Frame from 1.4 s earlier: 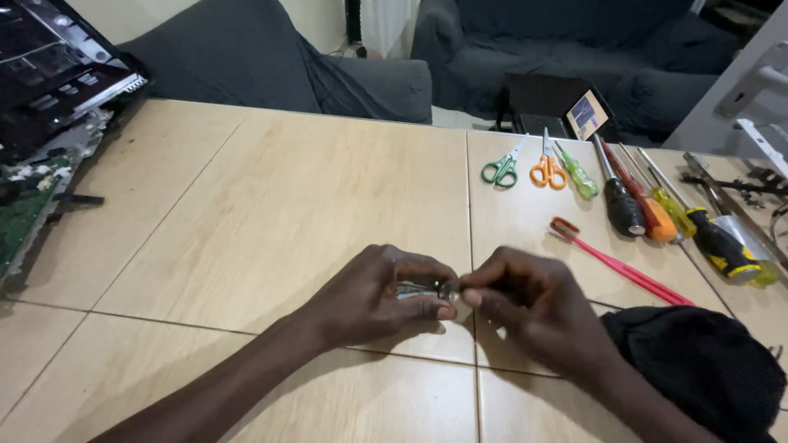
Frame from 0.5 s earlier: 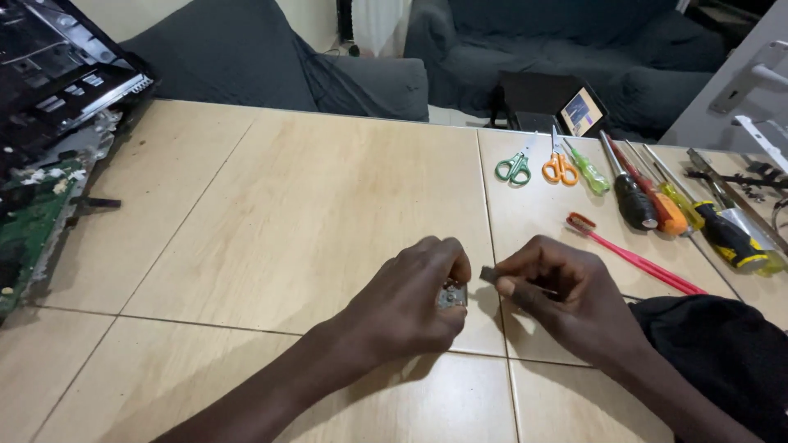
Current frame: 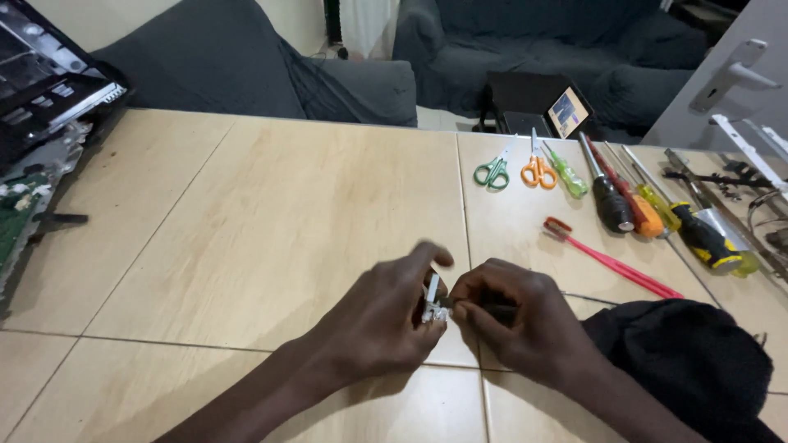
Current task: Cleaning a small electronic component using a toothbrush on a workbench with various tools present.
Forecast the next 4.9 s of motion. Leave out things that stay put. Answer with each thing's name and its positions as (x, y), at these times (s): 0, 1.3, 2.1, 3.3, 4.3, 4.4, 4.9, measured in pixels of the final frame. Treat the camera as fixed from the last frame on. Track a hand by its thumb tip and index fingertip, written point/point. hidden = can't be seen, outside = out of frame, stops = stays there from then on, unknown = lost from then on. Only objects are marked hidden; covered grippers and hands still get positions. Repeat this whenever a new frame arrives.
thin dark metal blade: (448, 304) (455, 308) (469, 301) (462, 319) (460, 330) (465, 318) (462, 320)
left hand: (440, 320)/(452, 270) (445, 313)/(445, 299) (447, 318)/(454, 302) stops
right hand: (460, 307)/(456, 304) (464, 314)/(457, 317) (476, 304)/(465, 305) (470, 327)/(465, 330) (468, 338)/(457, 336) (474, 326)/(462, 327) (473, 330)/(463, 333)

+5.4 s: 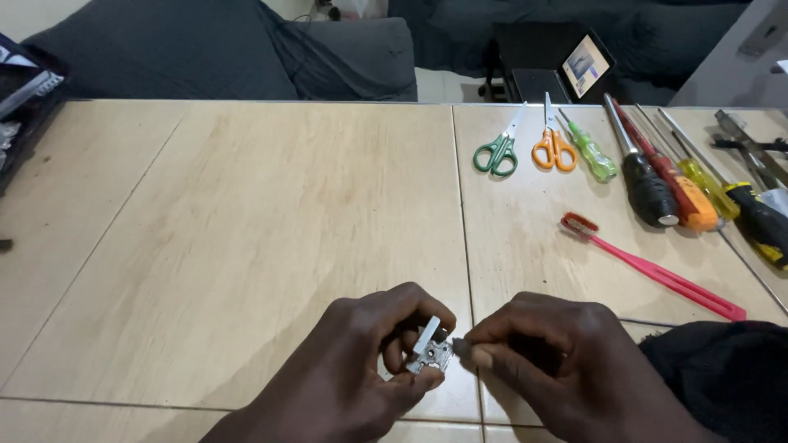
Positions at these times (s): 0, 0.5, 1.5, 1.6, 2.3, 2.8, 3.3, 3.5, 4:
thin dark metal blade: (463, 348) (458, 357) (458, 364) (460, 362) (473, 346) (467, 342) (462, 343) stops
left hand: (437, 376)/(447, 345) (440, 381)/(459, 347) (436, 382)/(454, 348) (439, 382)/(452, 346) (444, 379)/(441, 328) (453, 380)/(437, 342) (449, 380)/(437, 345) stops
right hand: (469, 349)/(463, 363) (471, 369)/(474, 372) (466, 378)/(469, 377) (473, 345)/(476, 346) (482, 349)/(476, 355) (473, 356)/(478, 355) (470, 358)/(472, 371) (475, 357)/(476, 375) (470, 360)/(474, 368)

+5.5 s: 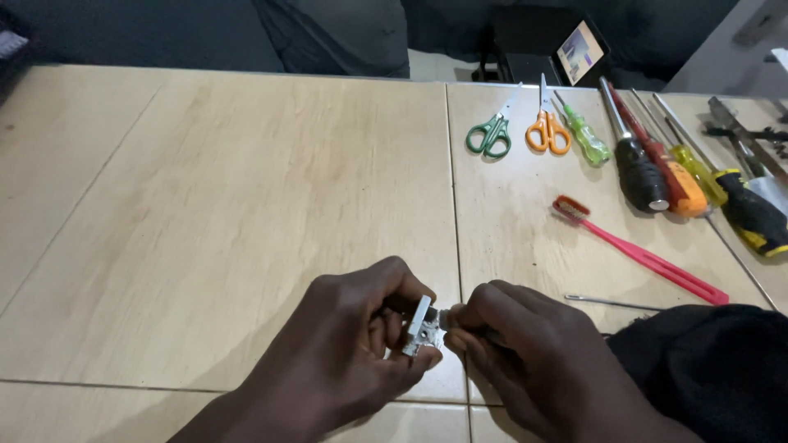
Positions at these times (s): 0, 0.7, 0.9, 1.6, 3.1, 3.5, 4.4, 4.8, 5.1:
small silver metal bracket: (421, 327) (426, 329) (427, 337) (431, 338) (438, 338) (428, 354) (369, 322) (354, 330) (372, 308)
thin dark metal blade: (446, 320) (444, 327) (446, 335) (454, 331) (460, 347) (453, 341) (483, 356) (500, 365) (489, 338)
left hand: (433, 360)/(424, 325) (432, 382)/(459, 270) (423, 393)/(455, 314) (432, 413)/(445, 328) (449, 358)/(457, 320) (444, 414)/(427, 340) (373, 336)/(387, 258) (351, 319)/(407, 272) (383, 270)/(410, 296)
right hand: (454, 335)/(459, 337) (459, 348)/(454, 333) (458, 346)/(454, 339) (462, 343)/(467, 348) (478, 352)/(471, 353) (470, 350)/(469, 352) (518, 362)/(506, 329) (509, 384)/(506, 366) (510, 344)/(505, 323)

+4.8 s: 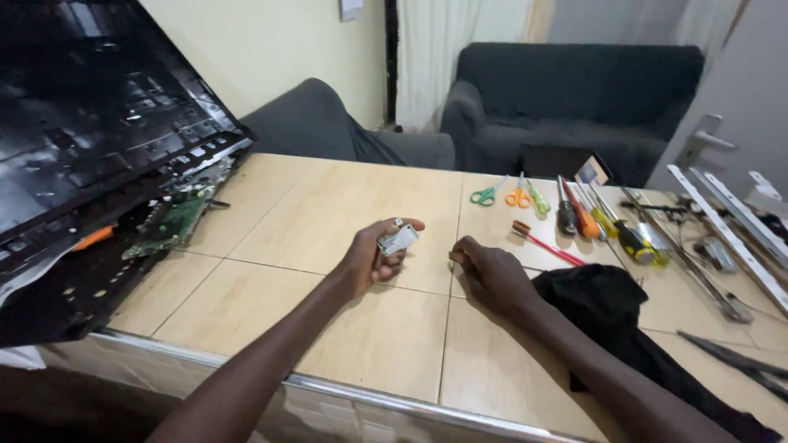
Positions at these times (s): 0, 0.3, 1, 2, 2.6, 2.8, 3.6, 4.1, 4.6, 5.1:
small silver metal bracket: (396, 239) (404, 241) (419, 240) (418, 251) (423, 257) (423, 256) stops
thin dark metal blade: (452, 256) (453, 258) (443, 225) (429, 241) (431, 242) (434, 245) stops
left hand: (397, 227)/(420, 223) (410, 223)/(421, 241) (417, 238)/(423, 228) (418, 237)/(425, 233) (420, 244)/(429, 231) (421, 243)/(430, 232) (421, 247)/(435, 235) (424, 243)/(435, 239) stops
right hand: (455, 263)/(455, 259) (460, 257)/(461, 255) (447, 226)/(445, 221) (431, 242)/(432, 243) (433, 241)/(431, 241) (437, 246)/(436, 245) (441, 243)/(436, 242) stops

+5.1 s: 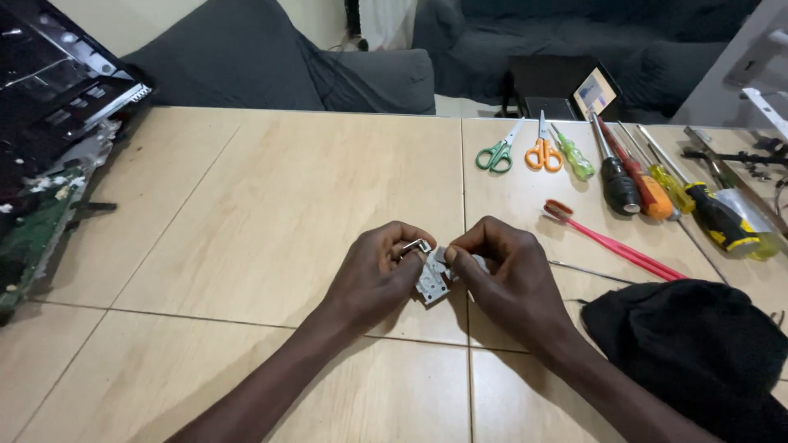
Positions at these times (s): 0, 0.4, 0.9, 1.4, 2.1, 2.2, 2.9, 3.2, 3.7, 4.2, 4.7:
thin dark metal blade: (443, 256) (444, 258) (443, 259) (444, 262) (445, 264) (447, 267) (441, 264) (437, 265) (434, 263) (434, 266) (430, 274)
left hand: (426, 256)/(436, 246) (423, 255)/(434, 242) (425, 257)/(434, 239) (425, 273)/(434, 240) (429, 274)/(438, 241) (429, 275)/(441, 241) (421, 265)/(433, 241) (425, 256)/(434, 244) (419, 256)/(430, 248) stops
right hand: (450, 251)/(445, 255) (452, 257)/(447, 256) (451, 252)/(444, 249) (448, 256)/(447, 258) (451, 259)/(448, 258) (453, 260)/(451, 259) (444, 259)/(445, 253) (442, 261)/(445, 261) (441, 258)/(442, 259) (443, 265)/(446, 263) (450, 269)/(438, 277)

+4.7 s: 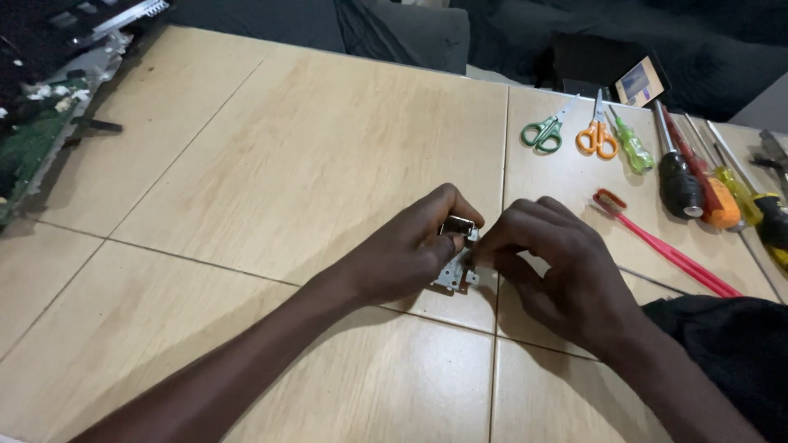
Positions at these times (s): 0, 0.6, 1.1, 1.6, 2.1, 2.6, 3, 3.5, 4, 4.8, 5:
small silver metal bracket: (456, 260) (454, 261) (450, 260) (456, 256) (455, 260) (451, 260) (451, 264) (469, 231) (437, 210) (469, 228) (468, 233)
thin dark metal blade: (470, 257) (470, 261) (456, 269) (486, 244) (475, 249) (463, 274) (474, 257) (530, 201) (519, 209) (488, 234) (485, 242)
left hand: (457, 238)/(474, 232) (463, 240)/(478, 235) (456, 241)/(480, 236) (462, 237)/(474, 228) (463, 233)/(476, 235) (463, 236)/(481, 238) (462, 239)/(482, 238) (442, 244)/(493, 220) (438, 224)/(466, 193) (482, 276)/(488, 206) (490, 282)/(487, 213)
right hand: (493, 254)/(480, 262) (485, 252)/(482, 252) (487, 256)/(466, 266) (493, 242)/(497, 242) (487, 249)/(494, 247) (477, 263)/(473, 270) (484, 252)/(486, 256) (537, 201)/(544, 206) (529, 212)/(528, 222) (499, 247)/(494, 240) (490, 256)/(492, 251)

